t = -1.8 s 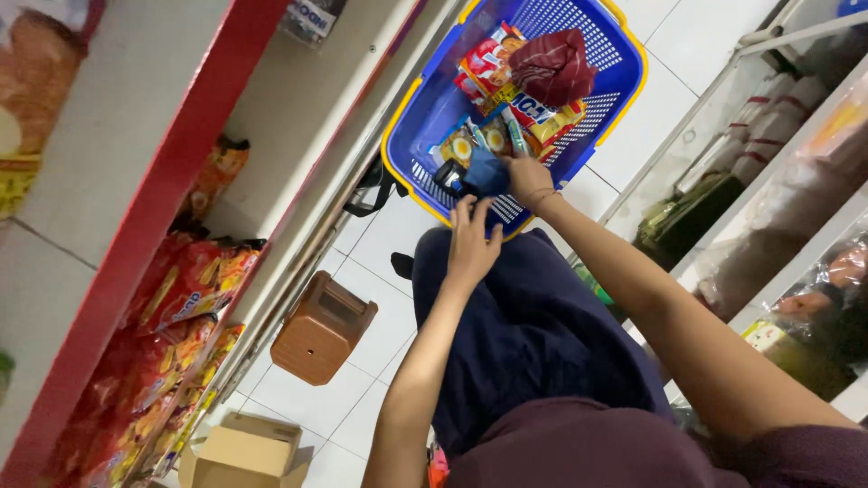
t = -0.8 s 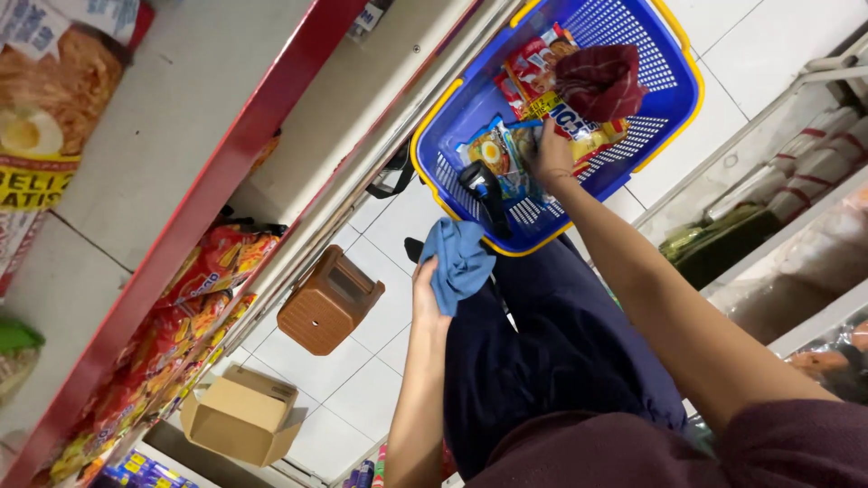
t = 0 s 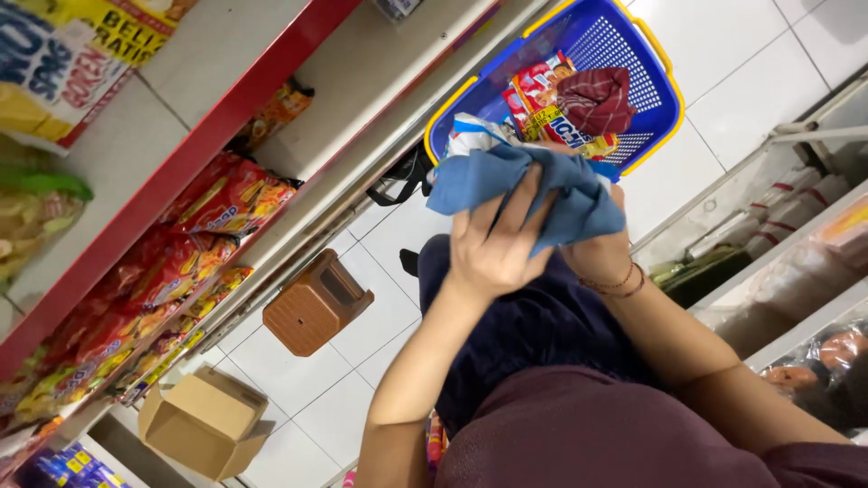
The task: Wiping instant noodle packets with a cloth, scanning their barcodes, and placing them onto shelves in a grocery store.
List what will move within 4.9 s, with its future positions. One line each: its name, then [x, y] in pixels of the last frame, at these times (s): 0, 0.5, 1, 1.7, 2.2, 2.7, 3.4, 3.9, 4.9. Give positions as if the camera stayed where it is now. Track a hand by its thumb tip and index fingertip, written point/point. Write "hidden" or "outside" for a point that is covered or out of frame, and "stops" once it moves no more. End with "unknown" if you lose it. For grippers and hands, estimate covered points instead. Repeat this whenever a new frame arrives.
blue cloth: [529, 190] [485, 164] [437, 248] [470, 251] [401, 256] [468, 282] [488, 256] [409, 219] [505, 182]
white and blue Indomie noodle packet: [495, 138] [517, 171] [528, 164] [500, 172] [474, 218] [481, 206] [485, 195] [506, 227] [707, 229]
left hand: [553, 233]/[546, 192] [517, 236]/[506, 179] [435, 283]/[431, 260] [489, 315]/[493, 298] [470, 329]/[398, 296] [471, 332]/[479, 305] [531, 321]/[524, 295] [492, 299]/[444, 241] [536, 201]/[540, 165]
right hand: [554, 193]/[538, 158] [591, 178]/[532, 155] [676, 129]/[578, 108] [636, 138]/[531, 109] [530, 153]/[498, 135] [547, 165]/[500, 152] [580, 141]/[515, 109] [598, 162]/[514, 140] [763, 230]/[730, 204]

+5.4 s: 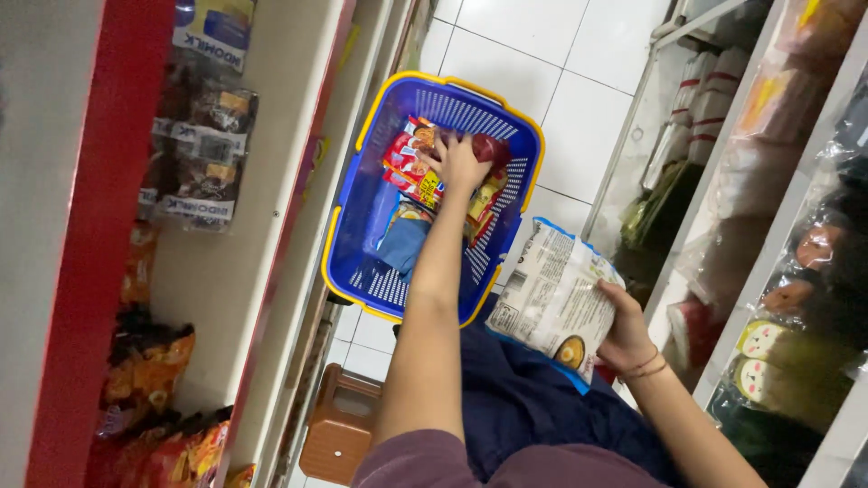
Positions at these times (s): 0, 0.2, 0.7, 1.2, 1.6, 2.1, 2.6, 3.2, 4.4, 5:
dark red striped cloth: [486, 153] [493, 151] [356, 395] outside outside outside outside outside [377, 205] [377, 205]
white and blue Indomie noodle packet: [556, 301] [553, 280] [472, 282] [359, 381] [356, 403] [412, 411] [429, 406] [428, 318] [493, 266] [510, 250]
left hand: [489, 161]/[468, 131] [506, 172]/[467, 134] [446, 337]/[422, 315] [384, 453]/[345, 448] outside outside outside outside [470, 301]/[459, 233] [412, 251]/[423, 214]
right hand: [600, 286]/[569, 275] [599, 262]/[570, 255] [511, 266]/[472, 254] [435, 375]/[363, 337] [446, 391]/[368, 355] [425, 394]/[370, 353] [528, 421]/[409, 366] [558, 359]/[479, 306] [489, 333]/[519, 232] [553, 266]/[541, 233]

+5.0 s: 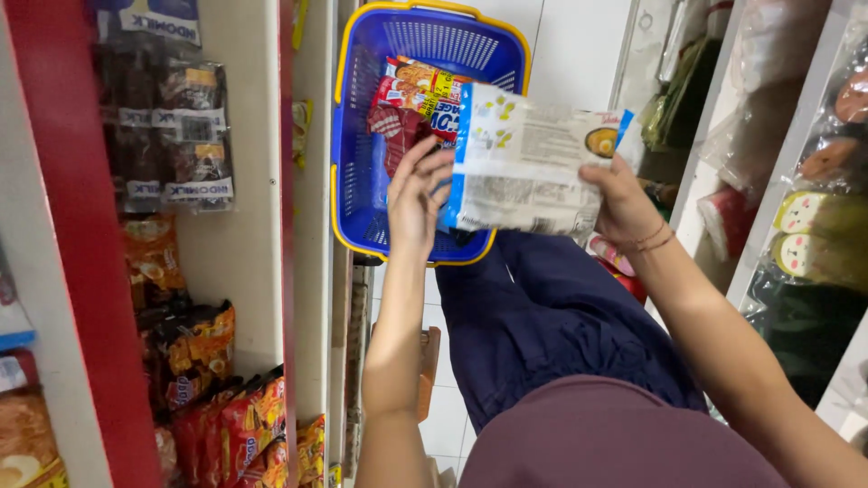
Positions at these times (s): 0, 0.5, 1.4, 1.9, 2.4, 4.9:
white and blue Indomie noodle packet: [532, 163] [573, 135] [557, 102] [562, 122] [551, 145] hidden
black barcode scanner: hidden hidden [511, 280] [435, 214] [430, 204] [365, 299]
left hand: [428, 179]/[435, 139] [443, 203]/[429, 189] [510, 357]/[496, 292] [453, 236]/[422, 216] [440, 209]/[420, 183] [311, 256]/[277, 244]
right hand: [580, 173]/[565, 140] [606, 153]/[614, 115] [605, 121]/[598, 75] [598, 143]/[599, 92] [579, 164]/[597, 120] unknown

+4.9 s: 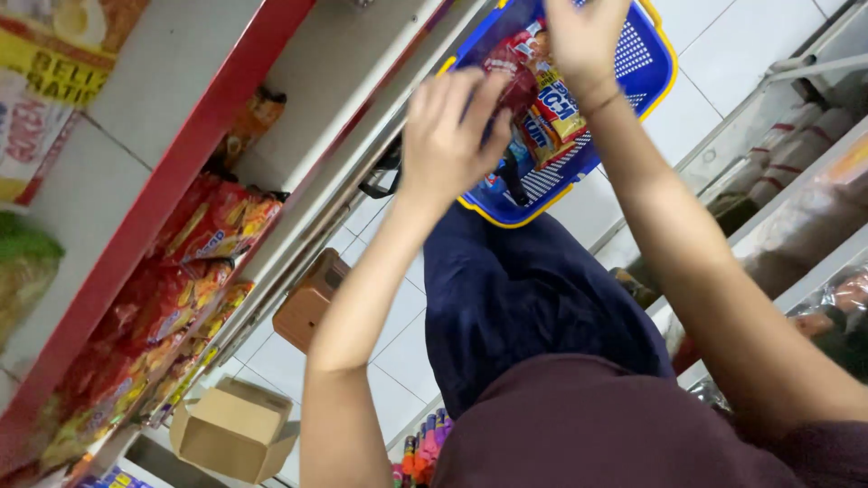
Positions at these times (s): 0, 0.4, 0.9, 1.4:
black barcode scanner: [513, 179] [508, 182] [512, 177] [500, 203]
white and blue Indomie noodle packet: [518, 152] [518, 152] [544, 157] [534, 163]
left hand: [496, 115]/[498, 78] [533, 198]/[518, 176] [530, 188]/[484, 169] [517, 213]/[522, 194]

